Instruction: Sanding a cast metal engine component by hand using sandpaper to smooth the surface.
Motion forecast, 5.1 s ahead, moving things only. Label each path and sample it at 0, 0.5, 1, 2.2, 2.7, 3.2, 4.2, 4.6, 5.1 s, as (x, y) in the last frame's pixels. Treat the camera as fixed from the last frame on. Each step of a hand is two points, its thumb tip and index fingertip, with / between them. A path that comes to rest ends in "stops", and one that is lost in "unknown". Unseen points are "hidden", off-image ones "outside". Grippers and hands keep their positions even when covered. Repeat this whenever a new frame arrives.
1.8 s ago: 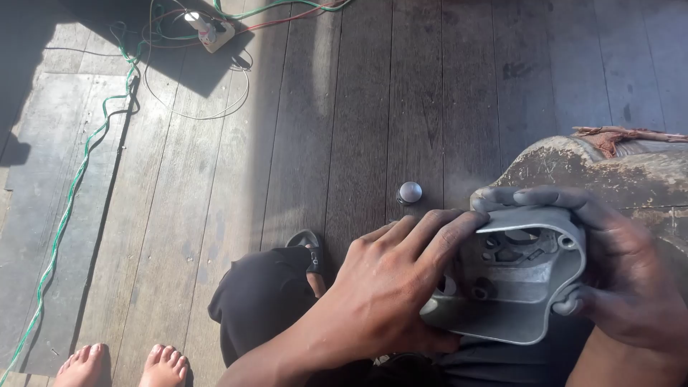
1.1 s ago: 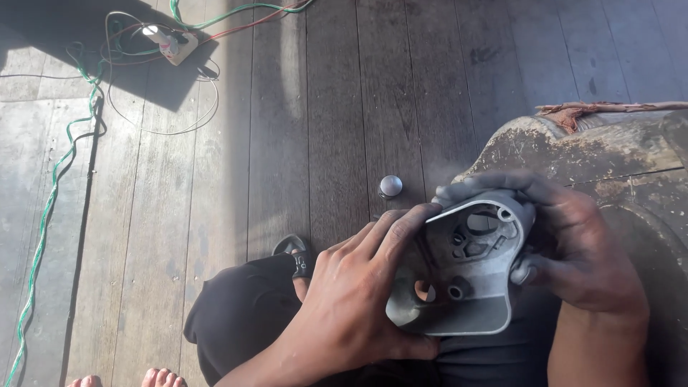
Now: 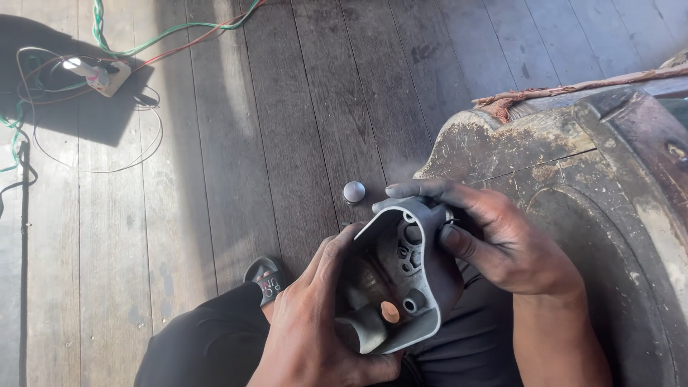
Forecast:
gray cast metal engine cover: (396, 276) (394, 275) (395, 273) (397, 274) (403, 281) (391, 266) (402, 283) (390, 262) (402, 273)
small dark sandpaper piece: hidden hidden hidden (438, 268) (447, 265) (440, 293) (441, 258) (430, 247) (435, 243)
left hand: (393, 355)/(360, 228) (393, 344)/(368, 228) (398, 326)/(368, 225) (402, 342)/(376, 226) (412, 361)/(369, 232) (395, 347)/(361, 219) (404, 358)/(368, 233) (392, 343)/(360, 221) (399, 356)/(372, 227)
right hand: (440, 238)/(402, 196) (426, 262)/(396, 204) (424, 236)/(391, 192) (450, 286)/(389, 171) (461, 269)/(435, 202) (454, 317)/(389, 192) (447, 264)/(407, 220) (442, 254)/(413, 189) (440, 251)/(405, 208)

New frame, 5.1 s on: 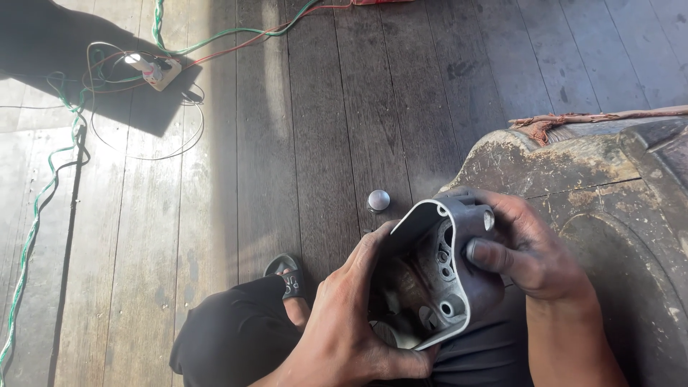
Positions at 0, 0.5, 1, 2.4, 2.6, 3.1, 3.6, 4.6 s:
gray cast metal engine cover: (432, 276) (428, 255) (423, 243) (427, 251) (432, 255) (432, 263) stops
small dark sandpaper piece: (468, 250) (475, 261) (458, 217) (460, 228) (469, 208) hidden hidden hidden
left hand: (424, 357)/(408, 228) (424, 343)/(400, 219) (419, 331)/(392, 211) (419, 340)/(395, 219) (424, 343)/(396, 221) (426, 348)/(401, 222) (438, 342)/(407, 219) (433, 342)/(408, 219)
right hand: (473, 258)/(439, 214) (487, 272)/(440, 197) (461, 223)/(436, 200) (465, 238)/(435, 190) (468, 213)/(429, 191) (469, 254)/(432, 196) (467, 237)/(430, 191) (465, 239)/(432, 198)

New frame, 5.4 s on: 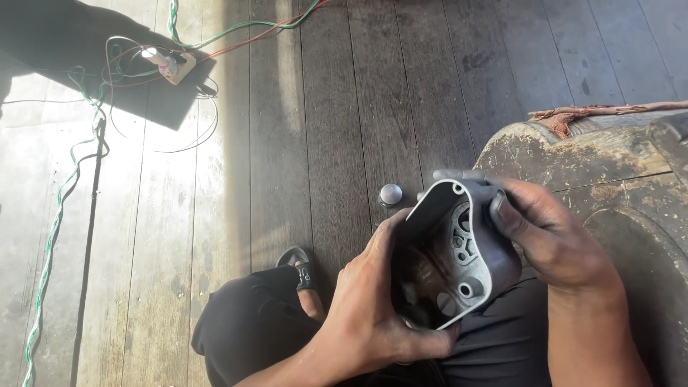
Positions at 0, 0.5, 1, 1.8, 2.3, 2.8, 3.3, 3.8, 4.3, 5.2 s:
gray cast metal engine cover: (451, 254) (424, 256) (428, 268) (431, 268) (430, 273) (413, 267) (412, 269) (413, 273) (422, 273) (427, 277)
small dark sandpaper piece: hidden (450, 239) hidden hidden (431, 271) (402, 275) (398, 267) hidden hidden (417, 240)
left hand: (446, 336)/(421, 214) (430, 286)/(403, 204) (403, 237)/(411, 220) (422, 249)/(418, 227) (417, 247)/(426, 230) (386, 230)/(406, 223) (384, 229)/(412, 228) (390, 235)/(416, 231) (398, 244)/(416, 229) (433, 294)/(429, 235)
right hand: (493, 215)/(449, 186) (453, 251)/(457, 141) (430, 277)/(434, 161) (426, 293)/(435, 164) (426, 286)/(453, 278) (428, 347)/(414, 282) (430, 293)/(409, 279) (480, 364)/(424, 257) (450, 332)/(398, 300) (435, 308)/(421, 257)

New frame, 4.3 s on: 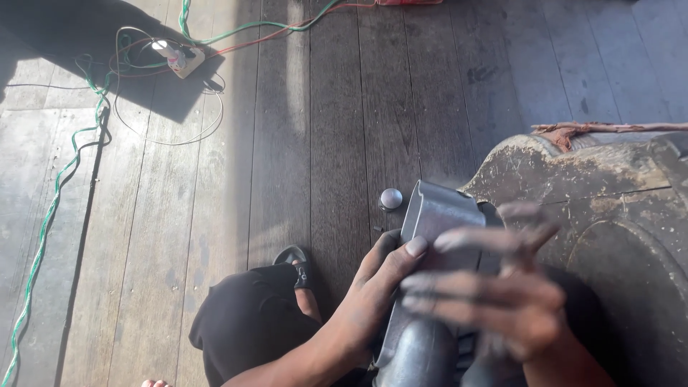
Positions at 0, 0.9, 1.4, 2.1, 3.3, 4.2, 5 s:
gray cast metal engine cover: (432, 279) (437, 284) (443, 289) (449, 289) (449, 290) (445, 291) (448, 305)
small dark sandpaper piece: hidden (430, 246) (427, 260) (453, 239) (435, 264) (446, 233) (426, 259)
left hand: (410, 249)/(424, 237) (442, 301)/(439, 243) (451, 308)/(456, 255) (448, 302)/(440, 248) (447, 309)/(436, 246) (447, 304)/(439, 245) (441, 310)/(452, 265)
right hand: (462, 340)/(407, 305) (446, 316)/(432, 264) (428, 305)/(430, 281) (517, 361)/(459, 254) (517, 384)/(440, 282) (519, 361)/(452, 252) (427, 291)/(428, 275)

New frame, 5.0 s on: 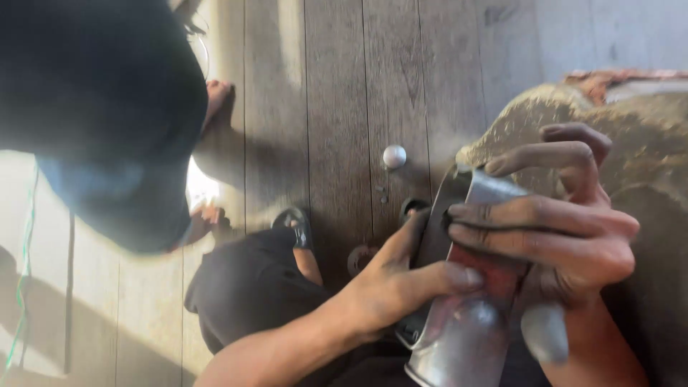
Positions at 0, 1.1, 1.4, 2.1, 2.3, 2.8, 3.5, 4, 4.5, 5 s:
gray cast metal engine cover: (471, 274) (471, 255) (470, 257) (459, 271) (467, 266) (469, 260) (467, 262) (464, 271) (456, 284) (456, 298)
small dark sandpaper piece: (448, 221) (471, 234) (481, 224) (459, 224) (461, 218) (465, 220) (459, 232) (459, 244) (440, 242) (415, 259)
left hand: (462, 280)/(474, 227) (467, 282)/(473, 213) (465, 283)/(473, 225) (457, 282)/(455, 225) (460, 283)/(447, 220) (464, 280)/(462, 219) (462, 279)/(457, 212) (459, 291)/(434, 214) (448, 295)/(439, 228) (449, 300)/(455, 237)
right hand: (448, 259)/(449, 241) (556, 330)/(486, 232) (535, 307)/(506, 280) (522, 350)/(458, 228) (528, 368)/(462, 235) (538, 350)/(465, 233) (538, 360)/(468, 239) (531, 366)/(467, 250) (510, 384)/(445, 244) outside/(418, 261)

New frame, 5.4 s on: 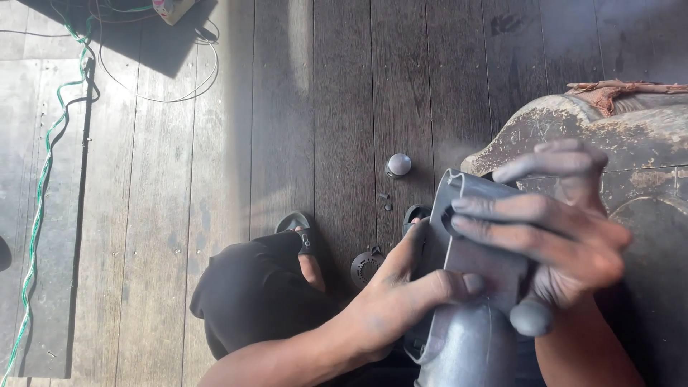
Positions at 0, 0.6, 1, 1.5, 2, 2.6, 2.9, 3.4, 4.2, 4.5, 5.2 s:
small dark sandpaper piece: (449, 219) (456, 237) (441, 239) (446, 245) (459, 255) (463, 252) (454, 254) (452, 252) (453, 250) (445, 251) (459, 246)
left hand: (462, 283)/(464, 235) (460, 281)/(470, 245) (466, 285)/(470, 238) (462, 276)/(469, 242) stops
right hand: (523, 337)/(452, 234) (517, 336)/(464, 256) (548, 360)/(459, 260) (544, 362)/(451, 259) (558, 367)/(457, 263) (566, 358)/(467, 267) (563, 361)/(458, 262) (580, 361)/(455, 257) (590, 363)/(462, 262) (578, 363)/(447, 257) (586, 359)/(462, 261)

